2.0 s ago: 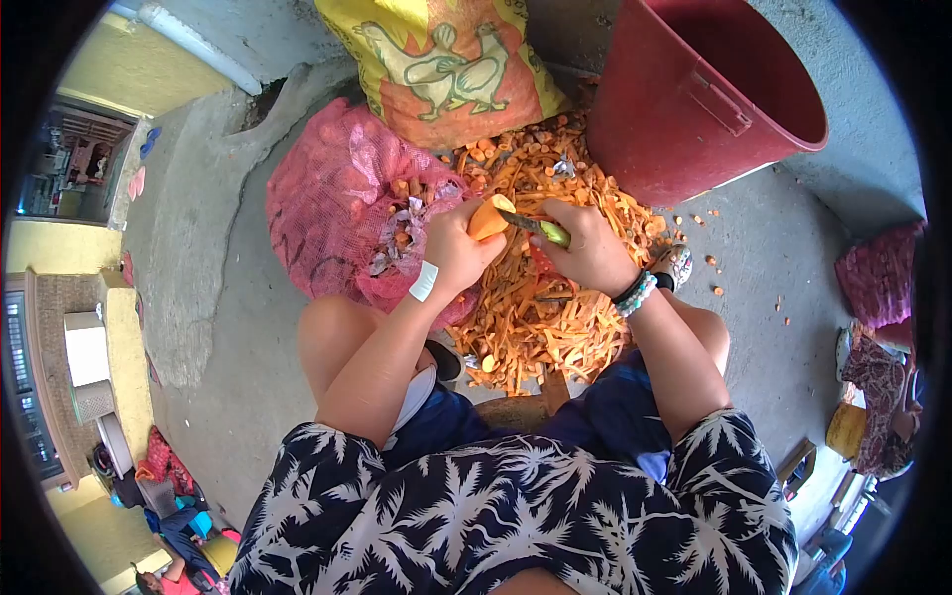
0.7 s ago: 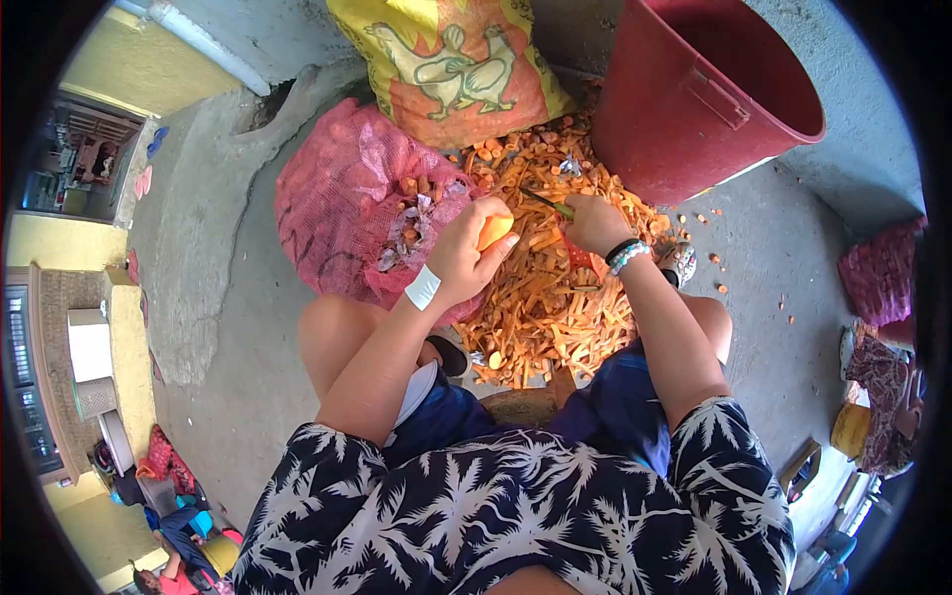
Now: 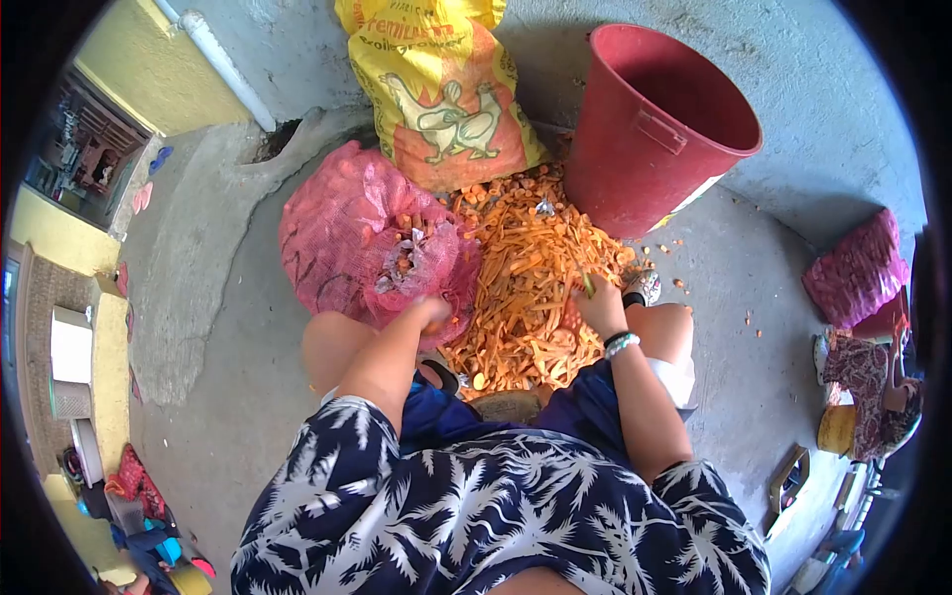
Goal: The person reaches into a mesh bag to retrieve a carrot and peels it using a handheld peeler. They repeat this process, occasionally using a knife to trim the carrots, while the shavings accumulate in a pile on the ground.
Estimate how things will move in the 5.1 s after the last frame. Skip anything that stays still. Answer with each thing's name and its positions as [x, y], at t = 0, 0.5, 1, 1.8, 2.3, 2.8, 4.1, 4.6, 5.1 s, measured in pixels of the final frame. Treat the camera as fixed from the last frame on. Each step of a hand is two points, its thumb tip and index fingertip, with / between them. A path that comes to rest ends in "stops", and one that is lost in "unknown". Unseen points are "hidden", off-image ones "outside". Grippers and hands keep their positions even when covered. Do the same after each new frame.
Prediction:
peeled carrot: [437, 323] [688, 50] hidden hidden hidden hidden hidden hidden hidden
yellow utility knife: [586, 281] [570, 276] [553, 268] [559, 266] [564, 262] [556, 262] [426, 285] [465, 327] [458, 249]
orange plastic peeler: [573, 317] [558, 310] [538, 300] [542, 292] [545, 292] [538, 290] [421, 312] [453, 349] [437, 268]
pink mesh bag of carrots: [373, 238] [373, 238] [371, 229] [380, 238] [386, 218] [390, 224] [388, 220] [391, 215] [389, 204]
left hand: [444, 313]/[441, 322] [475, 57]/[458, 37] [443, 340]/[440, 338] [344, 227]/[344, 221] [407, 265]/[414, 274] [370, 207]/[375, 207] [373, 244]/[383, 233] [368, 217]/[376, 206] [415, 226]/[427, 217]
right hand: [575, 289]/[585, 281] [561, 287]/[570, 278] [541, 276]/[549, 263] [547, 271]/[553, 265] [549, 266]/[556, 265] [542, 267]/[548, 262] [419, 293]/[419, 292] [453, 327]/[456, 333] [444, 247]/[443, 250]

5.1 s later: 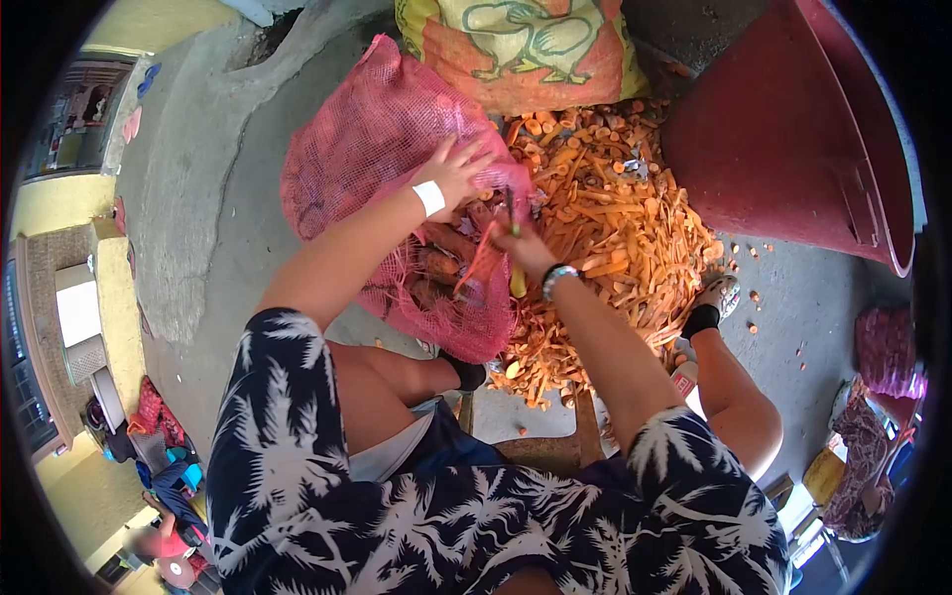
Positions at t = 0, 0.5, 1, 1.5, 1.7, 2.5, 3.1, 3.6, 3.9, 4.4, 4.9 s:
large carrot: [452, 242] [452, 242] [466, 251] [470, 260] [483, 242] [601, 321] [615, 301] [610, 308] [628, 312] [630, 332] [631, 337]
yellow utility knife: [515, 238] [539, 272] [609, 264] [733, 363] [750, 356] [776, 314] [778, 267] [801, 278] [782, 263] [801, 267] [811, 273]
orange plastic peeler: [480, 265] [526, 307] [575, 296] [666, 382] [693, 354] [739, 285] [737, 235] [775, 236] [747, 234] [771, 238] [782, 235]
pink mesh bag of carrots: [405, 193] [422, 193] [418, 196] [409, 239] stops
left hand: [451, 197]/[470, 181] [390, 151]/[408, 132] [467, 248]/[466, 241] [455, 254]/[464, 243] [477, 248]/[475, 235] [583, 278]/[613, 296] [605, 266]/[630, 283] [596, 272]/[620, 286] [608, 279]/[629, 297] [607, 292]/[629, 308] [612, 302]/[624, 317]
right hand: [494, 235]/[491, 232] [520, 277]/[529, 283] [584, 262]/[571, 252] [716, 345]/[694, 338] [740, 331]/[725, 324] [759, 286]/[756, 276] [745, 245]/[768, 219] [781, 243]/[798, 227] [745, 240]/[771, 222] [766, 227]/[788, 222] [781, 224]/[805, 221]

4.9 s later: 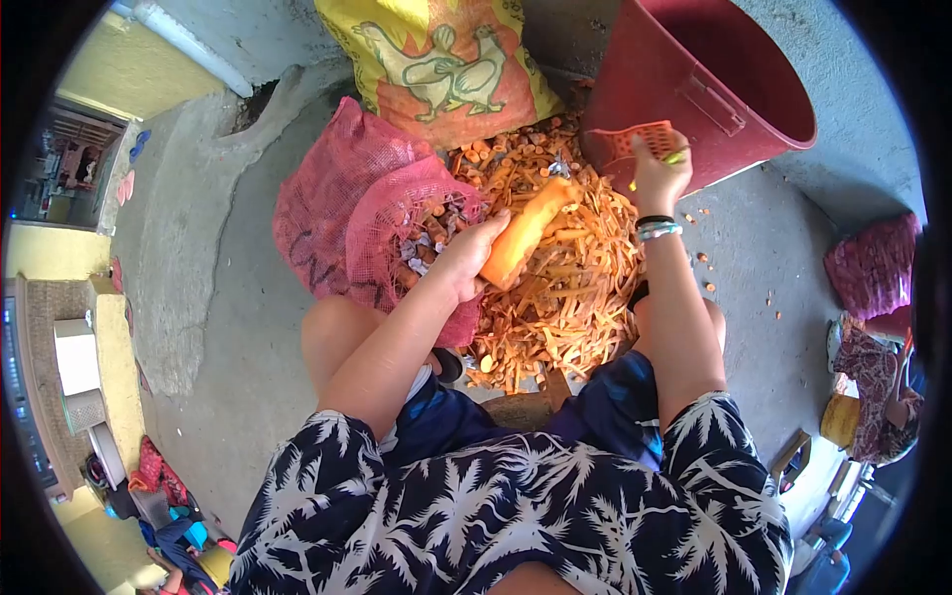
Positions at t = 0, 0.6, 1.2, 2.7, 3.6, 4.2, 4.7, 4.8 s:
large carrot: [524, 234] [499, 212] [523, 189] [507, 202] [528, 224] [523, 222] [496, 195] [494, 196]
yellow utility knife: [669, 159] [632, 172] [599, 183] [627, 169] [665, 151] [664, 154] [602, 183] [602, 184]
orange plastic peeler: [631, 143] [580, 163] [546, 202] [570, 178] [622, 135] [626, 135] [543, 201] [542, 201]
left hand: [502, 211]/[522, 229] [477, 194]/[508, 204] [497, 185]/[523, 190] [490, 187]/[514, 195] [506, 200]/[534, 216] [501, 199]/[529, 218] [479, 182]/[510, 189] [467, 181]/[508, 187]
right hand: [626, 135]/[645, 126] [587, 160]/[602, 144] [551, 190]/[560, 162] [581, 170]/[592, 146] [618, 131]/[634, 122] [621, 128]/[634, 118] [544, 197]/[556, 165] [545, 197]/[558, 164]

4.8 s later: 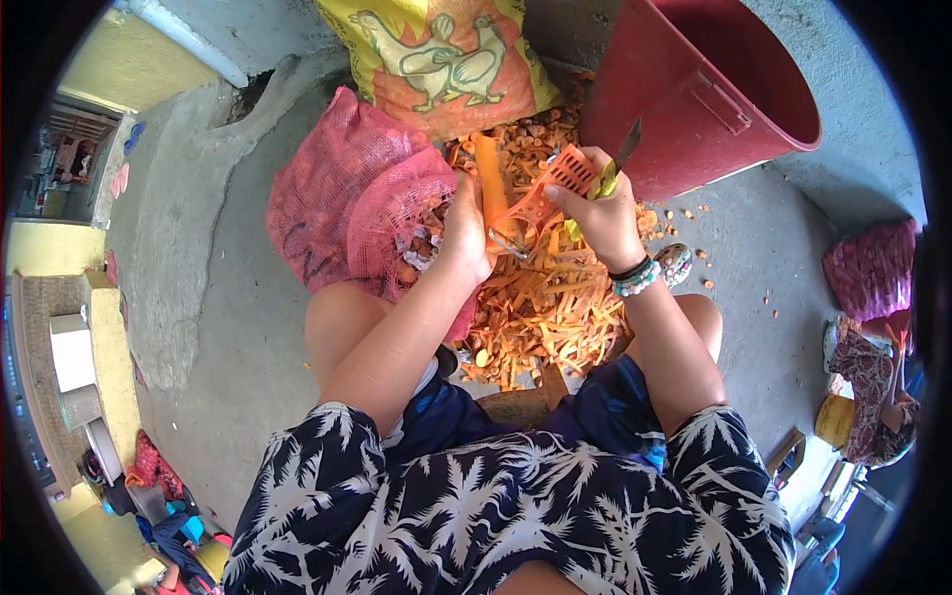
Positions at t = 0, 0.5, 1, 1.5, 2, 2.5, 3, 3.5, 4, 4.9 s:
large carrot: [492, 190] [490, 205] [474, 189] [496, 192] [508, 208] [507, 208] [503, 187] [499, 187] [496, 198] [509, 201]
yellow utility knife: [605, 180] [635, 158] [610, 188] [611, 181] [659, 149] [605, 164] [597, 180] [602, 193] [669, 161] [620, 162]
orange plastic peeler: [543, 196] [579, 148] [551, 185] [552, 194] [614, 133] [555, 162] [538, 195] [540, 202] [615, 142] [569, 155]
left hand: [465, 175]/[507, 180] [475, 179]/[504, 193] [447, 175]/[479, 176] [473, 177]/[504, 182] [485, 186]/[520, 201] [483, 186]/[512, 193] [482, 176]/[509, 176] [476, 174]/[508, 182] [474, 182]/[502, 188] [483, 184]/[512, 195]
right hand: [546, 192]/[560, 158] [589, 143]/[605, 132] [567, 174]/[585, 163] [556, 185]/[570, 163] [617, 128]/[635, 122] [560, 158]/[577, 138] [542, 188]/[558, 164] [545, 194]/[562, 168] [620, 141]/[634, 133] [570, 157]/[589, 135]

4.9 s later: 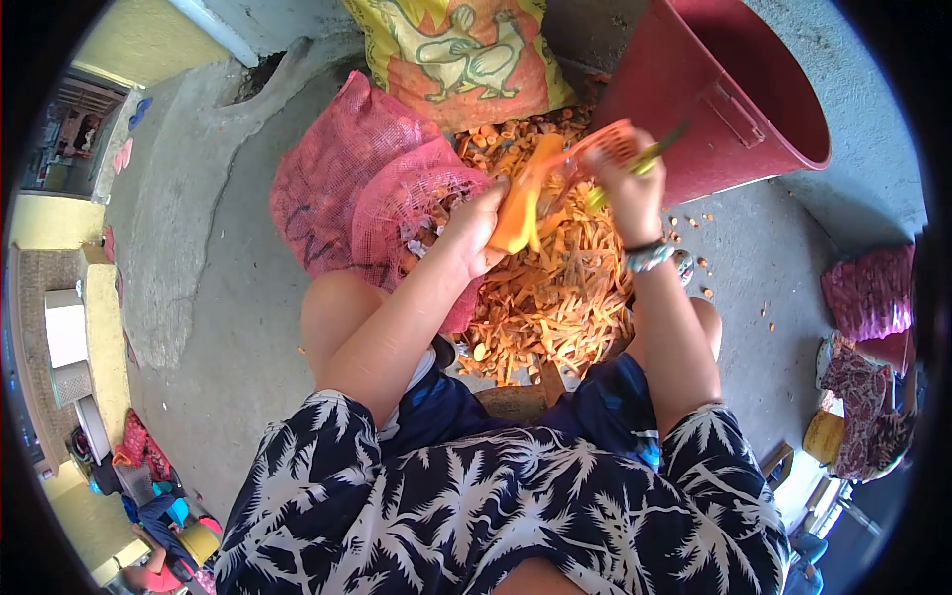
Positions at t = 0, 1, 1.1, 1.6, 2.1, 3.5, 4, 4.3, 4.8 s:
large carrot: [525, 195] [522, 212] [531, 219] [525, 222] [515, 202] [499, 205] [520, 193] stops
yellow utility knife: [638, 165] [663, 161] [667, 155] [664, 159] [679, 158] [672, 159] [651, 163] [651, 169] [676, 163]
orange plastic peeler: [589, 153] [611, 144] [625, 137] [608, 155] [637, 139] [624, 143] [602, 153] [609, 151] [625, 147]
left hand: [501, 176]/[528, 189] [529, 209]/[537, 199] [532, 214]/[543, 207] [529, 219]/[540, 209] [498, 182]/[537, 192] [475, 166]/[522, 201] [522, 193]/[522, 170] [517, 198]/[512, 174] [506, 202]/[506, 177]
right hand: [590, 155]/[609, 136] [629, 138]/[644, 128] [631, 134]/[650, 122] [637, 137]/[650, 128] [648, 132]/[664, 129] [635, 133]/[649, 128] [616, 143]/[626, 136] [622, 145]/[621, 140] [640, 135]/[651, 133]

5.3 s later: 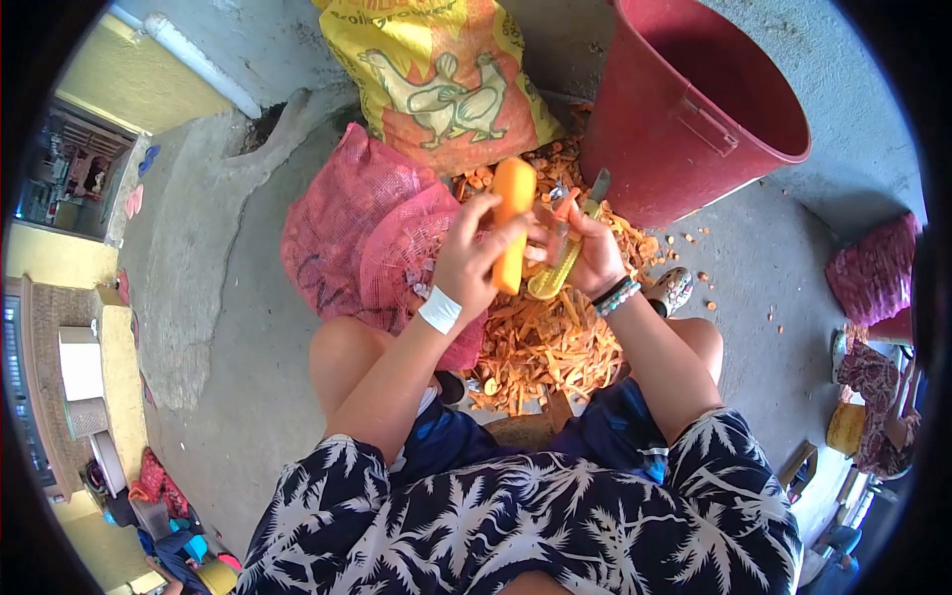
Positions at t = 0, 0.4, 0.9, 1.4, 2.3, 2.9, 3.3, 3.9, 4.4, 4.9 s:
large carrot: [512, 223] [532, 233] [514, 243] [519, 250] [512, 250] [526, 274] [472, 336] hidden hidden hidden
yellow utility knife: [573, 242] [590, 223] [628, 199] [612, 201] [613, 192] [635, 225] [673, 250] [683, 296] [627, 241] [614, 251]
orange plastic peeler: [561, 226] [565, 220] [590, 188] [575, 193] [561, 203] [576, 231] [652, 266] [646, 305] [594, 255] [585, 265]
pink mesh bag of carrots: [372, 234] [372, 234] [372, 234] [372, 234] [372, 234] [372, 234] [372, 234] [372, 234] [390, 259] [388, 256]
left hand: [509, 248]/[525, 215] [500, 224]/[498, 191] [529, 262]/[517, 233] [522, 259]/[512, 236] [516, 258]/[509, 229] [534, 282]/[529, 256] [503, 317]/[492, 310] [538, 217]/[532, 181] [469, 379]/[467, 376] [408, 293]/[404, 302]
right hand: [577, 203]/[557, 201] [582, 199]/[565, 195] [604, 181]/[602, 181] [587, 186]/[597, 180] [567, 187]/[580, 173] [598, 209]/[615, 195] [649, 266]/[667, 246] [644, 300]/[656, 280] [593, 245]/[600, 234] [583, 256]/[592, 240]

